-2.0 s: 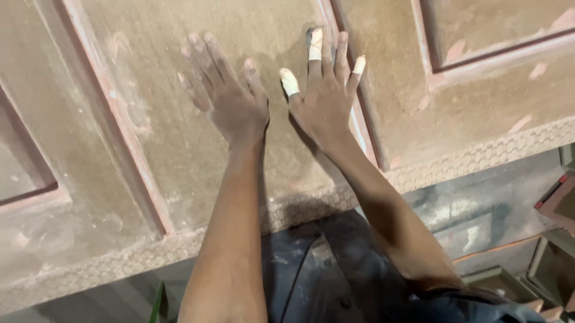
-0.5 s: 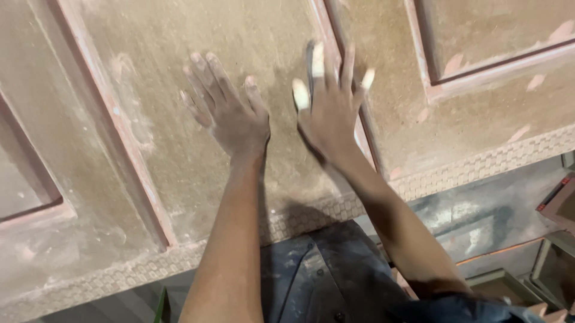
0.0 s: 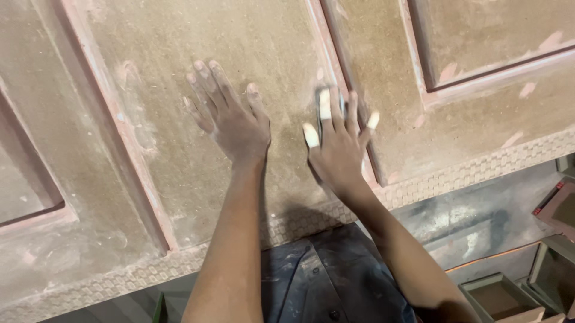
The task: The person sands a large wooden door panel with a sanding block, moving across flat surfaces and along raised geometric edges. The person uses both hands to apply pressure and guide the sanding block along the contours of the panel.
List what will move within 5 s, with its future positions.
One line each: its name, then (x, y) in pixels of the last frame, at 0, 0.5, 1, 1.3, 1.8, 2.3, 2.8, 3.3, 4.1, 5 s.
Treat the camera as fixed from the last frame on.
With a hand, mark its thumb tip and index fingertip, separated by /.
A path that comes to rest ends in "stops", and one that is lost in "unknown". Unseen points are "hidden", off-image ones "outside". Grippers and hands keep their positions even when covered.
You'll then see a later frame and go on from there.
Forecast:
dark gray sanding block: (324, 106) (315, 77) (322, 86) (323, 74) (319, 86) (320, 95) (318, 72) (323, 94) (320, 70) (319, 74)
right hand: (307, 122)/(326, 88) (319, 111)/(317, 90) (326, 123)/(318, 99) (323, 110)/(327, 94) (315, 108)/(319, 93) (310, 113)/(319, 84) (316, 103)/(320, 86) (308, 115)/(322, 87) (315, 104)/(322, 92) (305, 98)/(321, 85)

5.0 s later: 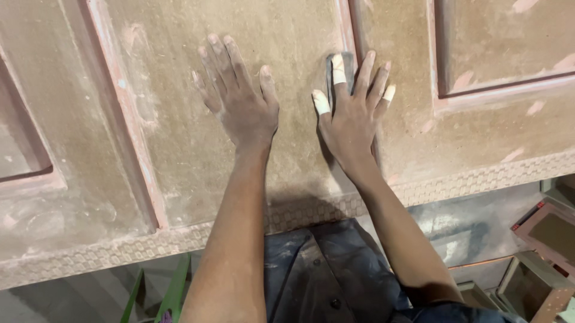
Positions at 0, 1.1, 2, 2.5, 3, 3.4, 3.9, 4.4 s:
dark gray sanding block: (339, 72) hidden outside outside outside outside outside outside
left hand: (263, 73)/(226, 43) (266, 61)/(223, 26) outside outside outside outside outside outside
right hand: (322, 95)/(338, 83) outside outside outside outside outside outside outside

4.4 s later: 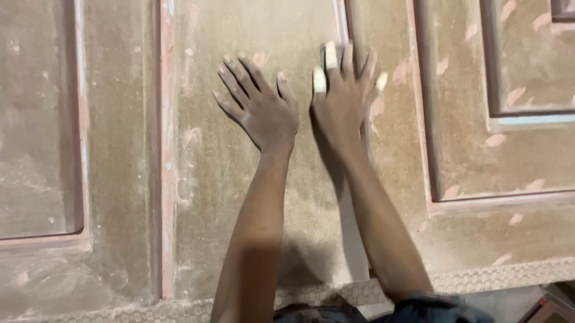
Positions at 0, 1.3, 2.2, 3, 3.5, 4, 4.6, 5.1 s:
dark gray sanding block: (331, 61) (329, 67) (335, 30) (336, 53) (338, 42) (334, 66) (343, 56) (341, 58)
left hand: (277, 78)/(237, 56) (279, 75)/(238, 51) (281, 77)/(240, 53) (282, 69)/(241, 45) stops
right hand: (321, 82)/(326, 56) (320, 70)/(332, 42) (325, 59)/(330, 33) (328, 72)/(340, 35) (328, 58)/(338, 33) (321, 70)/(337, 41) (333, 78)/(337, 51) (328, 79)/(334, 57)

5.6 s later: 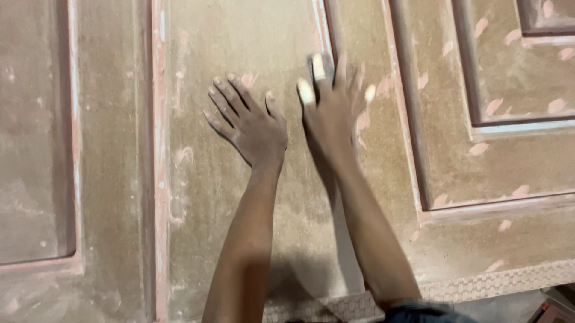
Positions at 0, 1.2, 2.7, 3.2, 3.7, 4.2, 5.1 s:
dark gray sanding block: (321, 70) (319, 76) (320, 92) (316, 65) (310, 49) (283, 61) (248, 103)
left hand: (266, 99)/(227, 79) (267, 98)/(226, 77) (265, 96)/(224, 76) (265, 94)/(224, 76) (267, 98)/(225, 79) (265, 98)/(234, 75) (219, 108)/(206, 77)
right hand: (310, 96)/(315, 78) (305, 93)/(316, 70) (302, 103)/(317, 76) (303, 91)/(316, 64) (303, 70)/(312, 40) (278, 77)/(278, 49) (249, 113)/(238, 87)

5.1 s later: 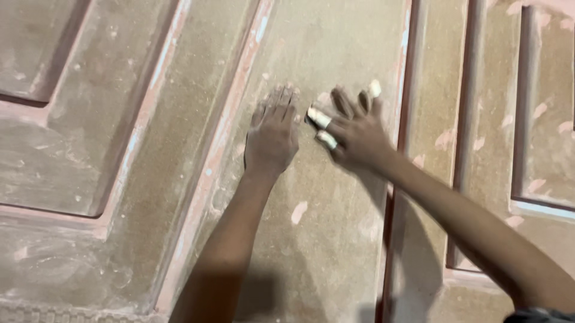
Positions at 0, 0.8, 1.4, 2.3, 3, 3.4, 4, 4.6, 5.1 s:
dark gray sanding block: (318, 121) (325, 104) (324, 108) (330, 94) (325, 80) (309, 121) (338, 82) (315, 108) (319, 108)
left hand: (294, 117)/(292, 90) (291, 120)/(288, 92) (292, 121)/(288, 96) (292, 123)/(286, 95) (291, 122)/(285, 94) (292, 122)/(285, 91) (292, 127)/(285, 96) (291, 121)/(283, 89) (288, 126)/(280, 94)
right hand: (317, 130)/(313, 106) (326, 125)/(319, 111) (325, 120)/(317, 105) (321, 123)/(316, 99) (320, 113)/(317, 81) (314, 134)/(311, 101) (323, 121)/(327, 95) (308, 120)/(313, 90) (317, 140)/(314, 110)

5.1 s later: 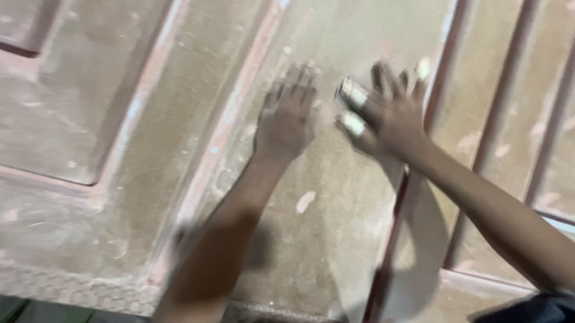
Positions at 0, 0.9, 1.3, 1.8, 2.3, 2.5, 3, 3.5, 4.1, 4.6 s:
dark gray sanding block: (350, 96) (358, 76) (357, 92) (405, 126) (364, 178) (346, 170) (364, 235) (371, 245) outside outside
left hand: (312, 110)/(310, 73) (312, 113)/(309, 78) (314, 111)/(312, 76) (323, 118)/(322, 85) (352, 140)/(356, 135) (339, 128)/(337, 128) (147, 197)/(289, 142) outside/(306, 243) outside outside
right hand: (341, 131)/(344, 97) (342, 107)/(351, 77) (362, 111)/(357, 86) (428, 109)/(451, 74) (384, 162)/(401, 131) (368, 189)/(366, 175) (385, 269)/(379, 257) (384, 289)/(376, 298) outside outside

